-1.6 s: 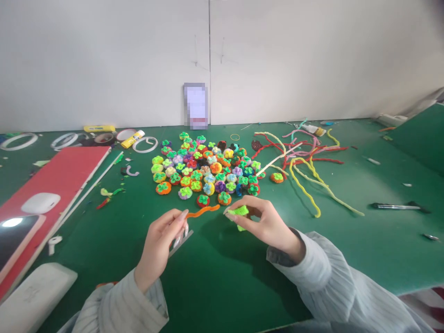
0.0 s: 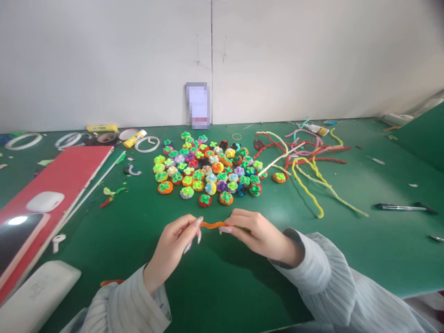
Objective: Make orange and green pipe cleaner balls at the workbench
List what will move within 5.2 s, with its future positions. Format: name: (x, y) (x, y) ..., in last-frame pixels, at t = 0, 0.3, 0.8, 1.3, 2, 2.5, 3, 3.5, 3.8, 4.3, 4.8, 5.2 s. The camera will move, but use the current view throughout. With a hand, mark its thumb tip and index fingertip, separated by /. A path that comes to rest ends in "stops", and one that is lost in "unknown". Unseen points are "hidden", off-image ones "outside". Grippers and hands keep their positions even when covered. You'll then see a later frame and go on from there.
orange pipe cleaner: (208, 225) (216, 226) (213, 229) (217, 240) (219, 238) (223, 242) (230, 248) (227, 252) (231, 256) (216, 233) (217, 232) (210, 232)
lime green pipe cleaner coil: (238, 224) (240, 223) (243, 222) (242, 235) (241, 241) (241, 245) (240, 246) (242, 248) (239, 253) (227, 231) stops
left hand: (199, 220)/(195, 240) (206, 227)/(204, 248) (211, 239)/(216, 225) (212, 244)/(217, 241) (210, 236)/(213, 251) (215, 243)/(214, 258) (223, 254)/(229, 270) (218, 247)/(213, 270) (226, 252)/(224, 273) (209, 233)/(209, 248) (213, 233)/(212, 245) (207, 226)/(200, 248)
right hand: (227, 231)/(221, 235) (230, 214)/(233, 228) (225, 222)/(222, 230) (222, 237)/(216, 247) (224, 228)/(216, 245) (227, 217)/(216, 236) (224, 223)/(212, 237) (226, 219)/(213, 232) (222, 226)/(210, 238) (226, 217)/(229, 239) (224, 220)/(226, 231) (221, 237)/(222, 230)

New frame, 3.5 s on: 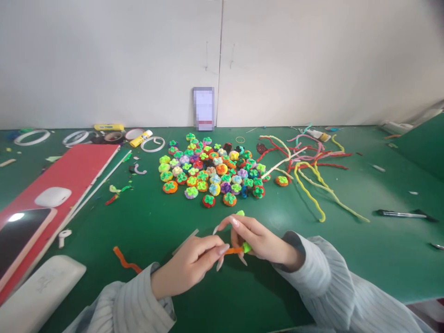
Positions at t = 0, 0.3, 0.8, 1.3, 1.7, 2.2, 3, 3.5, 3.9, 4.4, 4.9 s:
orange pipe cleaner: (232, 251) (236, 255) (221, 232) (223, 231) (216, 231) (214, 232) (211, 230) (202, 236) (199, 241) (218, 240) (216, 237)
lime green pipe cleaner coil: (247, 248) (245, 252) (233, 231) (230, 227) (231, 229) (230, 230) (231, 230) (231, 231) (232, 234) stops
left hand: (224, 246)/(219, 268) (231, 251)/(229, 271) (214, 232)/(214, 247) (218, 232)/(217, 244) (213, 225)/(205, 246) (209, 225)/(198, 247) (205, 226)/(196, 247) (214, 231)/(211, 244) (215, 233)/(209, 253) (217, 232)/(205, 253) (215, 226)/(218, 228)
right hand: (232, 219)/(218, 231) (229, 226)/(216, 237) (232, 217)/(234, 239) (230, 219)/(231, 230) (227, 236)/(227, 230) (227, 239)/(226, 231) (229, 238)/(229, 230) (229, 236)/(229, 230) (230, 243)/(229, 235) (229, 248)/(227, 238) (227, 244)/(225, 236)

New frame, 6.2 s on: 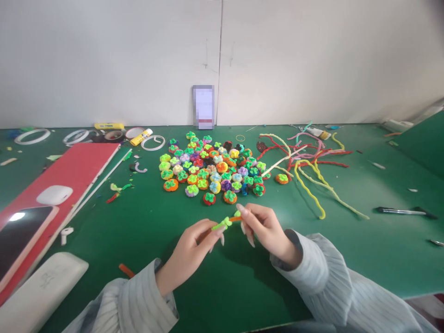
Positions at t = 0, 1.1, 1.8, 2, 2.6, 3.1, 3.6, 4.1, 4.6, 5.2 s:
orange pipe cleaner: (207, 233) (216, 218) (213, 220) (212, 220) (212, 222) (219, 229) (217, 228) (216, 231) (221, 235) (214, 229)
lime green pipe cleaner coil: (222, 225) (208, 226) hidden hidden hidden (197, 233) (194, 232) (193, 231) (203, 240) (206, 235)
lime green pipe cleaner coil: (238, 214) (239, 215) (240, 214) (241, 215) (241, 219) (235, 227) (234, 226) (234, 232) (231, 235) (225, 230)
left hand: (221, 229)/(220, 243) (208, 216)/(214, 235) (205, 215)/(206, 234) (203, 215)/(204, 232) (205, 214)/(200, 236) (214, 224)/(210, 243) (212, 222)/(205, 243) (211, 221)/(204, 242) (219, 228)/(213, 247) (227, 239)/(225, 230)
right hand: (241, 209)/(246, 229) (243, 199)/(242, 205) (235, 218)/(238, 212) (236, 220)/(237, 207) (238, 223)/(234, 217) (231, 234)/(228, 226) (232, 232)/(228, 225) (232, 238)/(227, 232) (229, 241)/(225, 234) (231, 229)/(241, 245)

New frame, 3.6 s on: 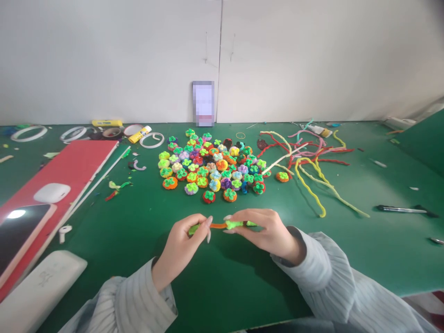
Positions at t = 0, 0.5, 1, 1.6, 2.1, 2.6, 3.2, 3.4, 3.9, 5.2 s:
orange pipe cleaner: (216, 226) (215, 228) (221, 233) (214, 227) (231, 230) (231, 230) (227, 219) (225, 217) (224, 219) (225, 225)
lime green pipe cleaner coil: (194, 229) (192, 229) (202, 238) (205, 233) (204, 235) (201, 236) (197, 227) hidden hidden (198, 229)
lime green pipe cleaner coil: (234, 224) (234, 230) (231, 233) (225, 228) (220, 229) (221, 232) (216, 221) (212, 220) (213, 220) (218, 224)
lime green pipe cleaner coil: (251, 223) hidden hidden hidden hidden hidden (253, 223) (248, 215) (246, 217) (239, 225)
left hand: (211, 219)/(205, 241) (211, 219)/(203, 240) (218, 226)/(212, 245) (226, 237)/(224, 228) (221, 234)/(219, 237) (218, 228)/(224, 231) (215, 219)/(217, 219) (210, 214)/(211, 229) (210, 216)/(212, 227) (216, 222)/(216, 224)
right hand: (232, 230)/(227, 223) (231, 236)/(227, 230) (229, 239)/(225, 232) (231, 227)/(241, 243) (237, 222)/(253, 241) (235, 224)/(251, 242) (252, 230)/(253, 221) (246, 220)/(246, 216) (242, 225)/(239, 216) (237, 233)/(232, 222)

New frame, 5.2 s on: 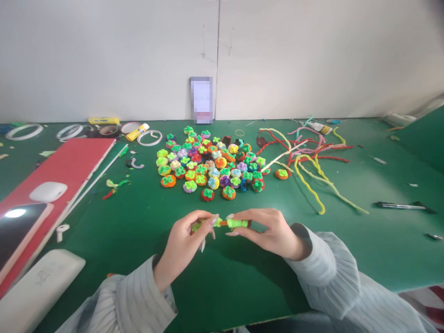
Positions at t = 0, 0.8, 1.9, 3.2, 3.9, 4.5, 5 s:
orange pipe cleaner: (223, 223) (222, 230) (221, 229) (197, 240) (115, 273) (118, 270) (118, 270)
lime green pipe cleaner coil: (196, 227) (202, 233) (198, 235) (202, 235) (204, 233) (208, 232) (208, 232)
lime green pipe cleaner coil: (216, 222) (210, 227) (206, 229) (211, 228) (215, 228) (218, 229) (220, 233)
lime green pipe cleaner coil: (237, 223) (234, 227) (232, 228) (223, 225) (228, 225) stops
left hand: (214, 220)/(215, 222) (217, 226)/(218, 232) (219, 224)/(219, 237) (221, 228)/(225, 228) (223, 229)/(221, 228) (225, 224)/(225, 228) (223, 222)/(223, 240)
right hand: (235, 231)/(230, 220) (230, 236)/(227, 226) (228, 238)/(224, 229) (228, 226)/(234, 235) (232, 215)/(241, 234) stops

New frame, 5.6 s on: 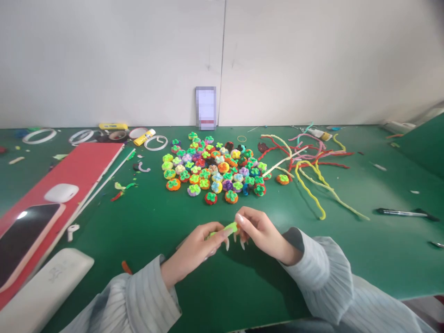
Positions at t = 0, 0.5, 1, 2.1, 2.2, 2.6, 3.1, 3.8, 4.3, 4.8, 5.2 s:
orange pipe cleaner: (127, 267) (119, 270) (171, 275) (122, 271) (122, 271) (114, 283) (113, 284) (116, 286) (122, 276) (118, 276) (199, 224)
lime green pipe cleaner coil: (212, 235) hidden hidden (206, 220) (207, 222) (206, 227) (206, 228) (204, 225) (208, 222) (212, 219) (216, 217)
lime green pipe cleaner coil: (223, 231) hidden hidden (218, 222) (220, 224) (219, 227) (218, 225) (218, 223) (220, 228) (219, 229) (229, 216)
lime green pipe cleaner coil: (232, 228) (224, 227) (228, 224) (232, 229) (234, 231) (230, 231) (228, 227) (228, 226) (228, 231) (227, 233) (245, 218)
left hand: (229, 230)/(225, 245) (221, 219)/(219, 236) (221, 216)/(222, 230) (216, 226)/(215, 225) (217, 227)/(214, 227) (219, 232)/(219, 230) (220, 232)/(219, 228) (217, 224)/(216, 231) (216, 225)/(212, 237) (215, 225)/(212, 239) (213, 223)/(215, 211)
right hand: (236, 220)/(236, 229) (232, 225)/(226, 224) (231, 224)/(222, 223) (228, 237)/(218, 224) (230, 236)/(218, 226) (232, 234)/(220, 228) (232, 232)/(221, 221) (231, 233)/(223, 220) (231, 237)/(222, 228) (232, 236)/(222, 229) (240, 223)/(231, 209)

